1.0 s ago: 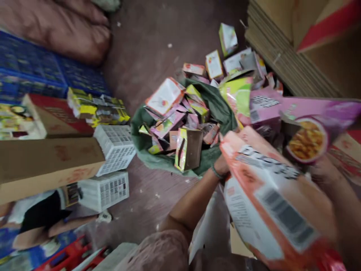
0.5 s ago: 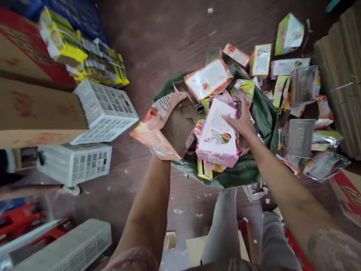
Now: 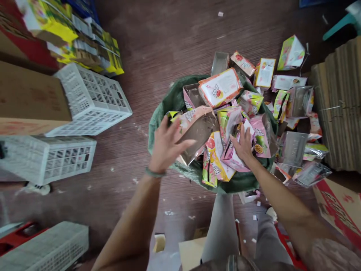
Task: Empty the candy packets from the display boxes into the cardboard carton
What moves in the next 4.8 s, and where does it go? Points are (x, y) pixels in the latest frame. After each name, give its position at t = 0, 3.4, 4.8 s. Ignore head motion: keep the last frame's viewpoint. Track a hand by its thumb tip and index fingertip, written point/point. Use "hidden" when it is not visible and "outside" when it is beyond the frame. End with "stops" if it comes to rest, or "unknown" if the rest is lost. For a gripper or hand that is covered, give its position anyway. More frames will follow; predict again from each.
purple display box with clear film: (293, 149) (339, 169) hidden
left hand: (187, 132)/(175, 117) (313, 175)/(306, 160) unknown
right hand: (227, 137)/(239, 124) (305, 175)/(298, 174) unknown

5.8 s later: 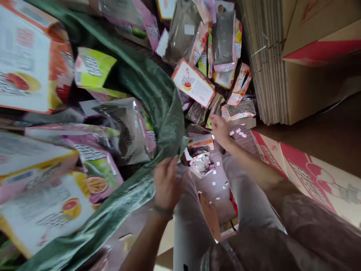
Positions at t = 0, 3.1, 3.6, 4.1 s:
lime green display box with clear film: hidden (1, 162) (68, 160) hidden
right hand: (207, 123)/(202, 117) (46, 171)/(50, 144) (210, 139)/(207, 134) (242, 96)/(254, 80)

